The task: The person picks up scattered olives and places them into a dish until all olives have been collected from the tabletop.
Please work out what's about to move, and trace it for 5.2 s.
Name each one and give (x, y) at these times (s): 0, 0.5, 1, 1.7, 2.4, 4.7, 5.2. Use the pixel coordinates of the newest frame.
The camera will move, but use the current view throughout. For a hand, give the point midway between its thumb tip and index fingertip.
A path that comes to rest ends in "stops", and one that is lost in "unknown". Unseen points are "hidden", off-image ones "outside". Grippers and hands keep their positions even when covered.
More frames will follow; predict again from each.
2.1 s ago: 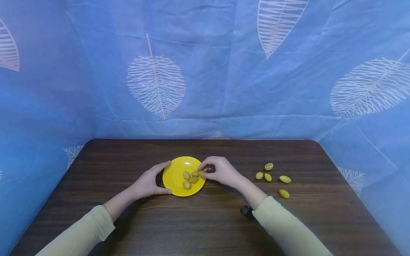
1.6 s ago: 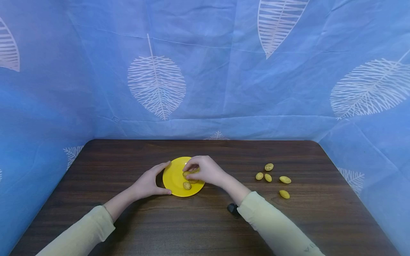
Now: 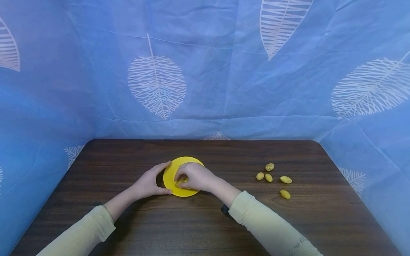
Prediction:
yellow-green olive: (260, 176) (260, 176) (260, 176) (260, 176) (260, 176) (246, 167) (230, 164)
right hand: (181, 185) (191, 179) (208, 171) (232, 165) (251, 168) (249, 168) (233, 165)

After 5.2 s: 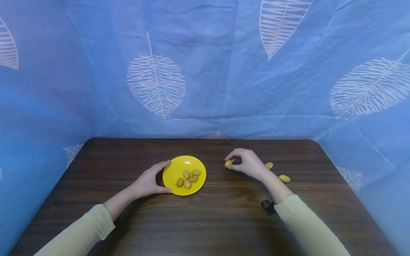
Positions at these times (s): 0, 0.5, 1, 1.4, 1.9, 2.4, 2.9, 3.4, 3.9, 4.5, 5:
yellow-green olive: (229, 164) (217, 165) (205, 168) (192, 168) (183, 170) (180, 173) stops
right hand: (232, 164) (220, 166) (207, 169) (196, 169) (186, 170) (183, 174) (184, 176) (187, 171) (198, 165) (216, 159) (230, 157)

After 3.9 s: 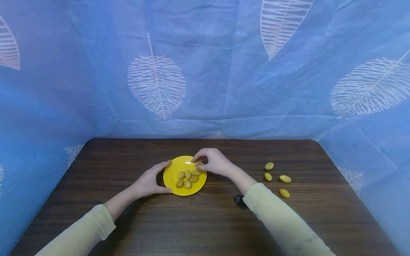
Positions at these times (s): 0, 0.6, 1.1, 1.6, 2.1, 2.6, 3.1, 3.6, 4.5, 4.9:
speckled yellow-green olive: (269, 166) (269, 166) (269, 166) (269, 166) (269, 166) (269, 166) (269, 165) (269, 165) (254, 161) (241, 162)
right hand: (199, 165) (217, 159) (230, 157) (246, 156) (261, 158) (270, 161) (271, 164) (271, 166) (257, 162) (244, 162)

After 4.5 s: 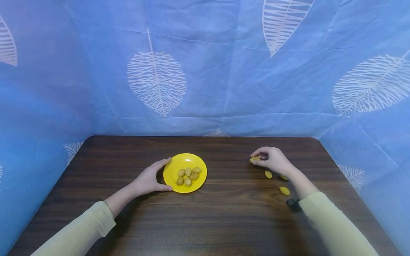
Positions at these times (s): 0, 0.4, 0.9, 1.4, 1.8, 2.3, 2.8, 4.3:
speckled yellow-green olive: (255, 159) (241, 160) (226, 161) (213, 160) (203, 162) (195, 164) stops
right hand: (257, 160) (244, 160) (228, 162) (214, 161) (204, 162) (195, 164) (193, 165) (219, 161)

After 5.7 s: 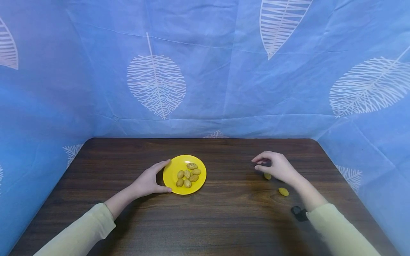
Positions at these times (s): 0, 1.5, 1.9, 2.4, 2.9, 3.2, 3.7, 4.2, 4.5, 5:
yellow-green olive: (267, 176) (267, 175) (267, 174) (262, 171) (249, 168) (240, 166) (220, 166) (204, 163) (195, 164) (185, 165)
right hand: (259, 165) (270, 175) (270, 176) (265, 172) (253, 169) (243, 167) (223, 166) (207, 164) (198, 165) (188, 165)

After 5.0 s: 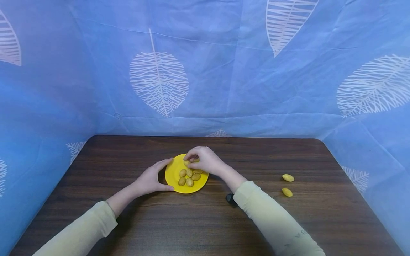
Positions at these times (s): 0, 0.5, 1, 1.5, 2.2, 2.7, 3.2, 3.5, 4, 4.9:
right hand: (191, 164) (188, 165) (188, 166) (193, 164) (209, 162) (223, 167) (240, 170) (250, 172) (267, 175) (287, 182)

